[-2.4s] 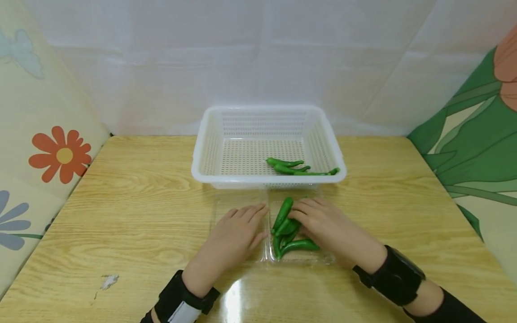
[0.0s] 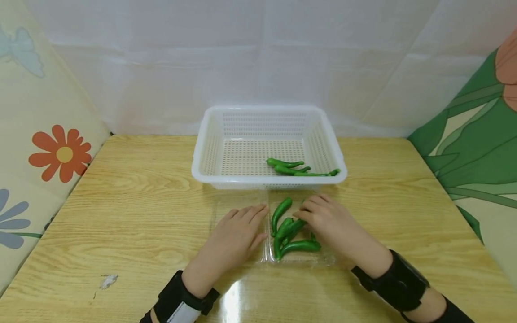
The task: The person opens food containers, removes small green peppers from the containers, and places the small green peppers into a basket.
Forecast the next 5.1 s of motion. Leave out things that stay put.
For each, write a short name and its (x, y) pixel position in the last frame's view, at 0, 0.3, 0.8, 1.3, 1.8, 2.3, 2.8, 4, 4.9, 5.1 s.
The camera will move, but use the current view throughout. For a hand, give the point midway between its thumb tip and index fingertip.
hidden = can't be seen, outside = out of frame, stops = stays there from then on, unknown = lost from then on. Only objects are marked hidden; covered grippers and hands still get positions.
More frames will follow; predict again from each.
pair of small green peppers: (296, 228) (297, 227) (299, 223) (302, 219) (306, 211) (306, 203) (306, 193) (310, 169) stops
right hand: (311, 220) (315, 217) (318, 216) (322, 213) (325, 206) (324, 198) (322, 189) (324, 168) (327, 165) (328, 163)

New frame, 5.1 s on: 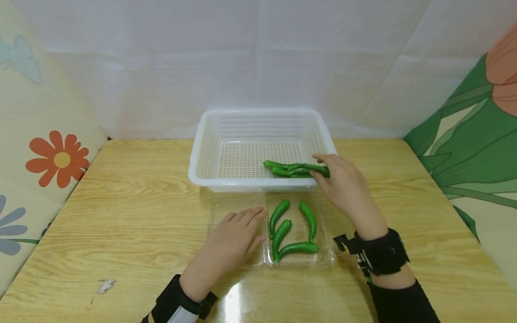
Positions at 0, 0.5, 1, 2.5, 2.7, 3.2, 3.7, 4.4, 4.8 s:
right hand: (324, 165) (324, 165) (327, 162) (307, 197) (303, 205) (301, 213) (307, 218) (313, 223) (315, 228)

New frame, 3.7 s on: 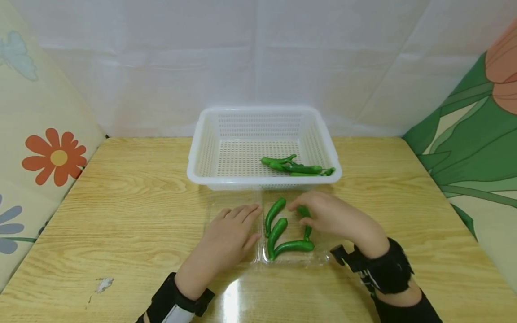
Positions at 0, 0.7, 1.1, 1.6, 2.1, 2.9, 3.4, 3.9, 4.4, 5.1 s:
small green pepper: (306, 217) (307, 218) (307, 220) (304, 227) (300, 234) (294, 224) (288, 218) (286, 213) (282, 203) (286, 183)
right hand: (306, 217) (312, 221) (314, 226) (313, 229) (310, 235) (303, 231) (299, 221) (294, 216) (288, 204) (294, 184)

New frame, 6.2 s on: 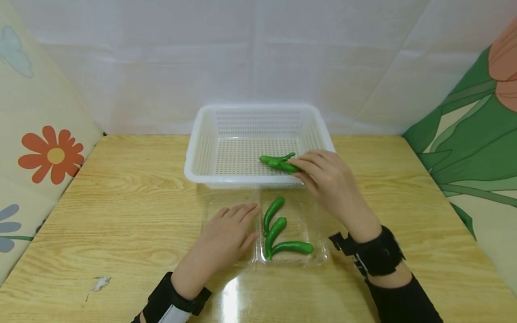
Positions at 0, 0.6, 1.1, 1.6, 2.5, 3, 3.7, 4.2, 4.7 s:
small green pepper: (289, 167) (296, 161) (303, 159) (299, 162) (279, 154) stops
right hand: (303, 168) (310, 161) (316, 160) (313, 163) (314, 163) (315, 162) (313, 173) (309, 193) (303, 217)

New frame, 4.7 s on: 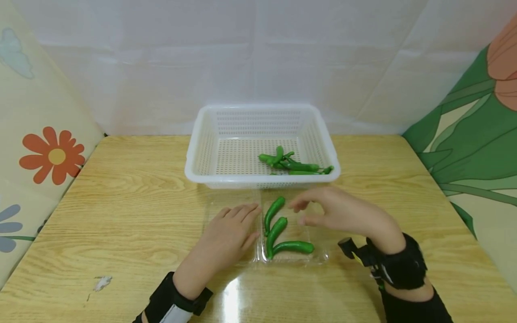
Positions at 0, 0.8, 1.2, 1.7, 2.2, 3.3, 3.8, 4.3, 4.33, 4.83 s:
right hand: (303, 216) (303, 239) (302, 243) (305, 242) (305, 244) (306, 254) (307, 253) (307, 250) (308, 250) (307, 242)

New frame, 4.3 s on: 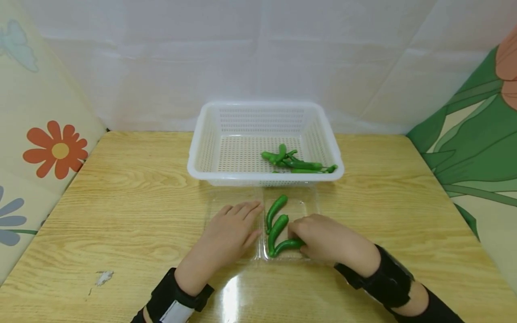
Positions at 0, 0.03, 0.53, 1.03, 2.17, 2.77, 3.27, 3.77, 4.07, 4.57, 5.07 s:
small green pepper: (292, 244) (292, 243) (292, 239) (291, 235) (291, 214) (288, 202) (286, 194) (288, 185) (288, 182) (292, 168) (301, 158)
right hand: (309, 249) (309, 249) (309, 241) (310, 237) (304, 216) (302, 205) (302, 195) (303, 187) (304, 183) (309, 170) (321, 162)

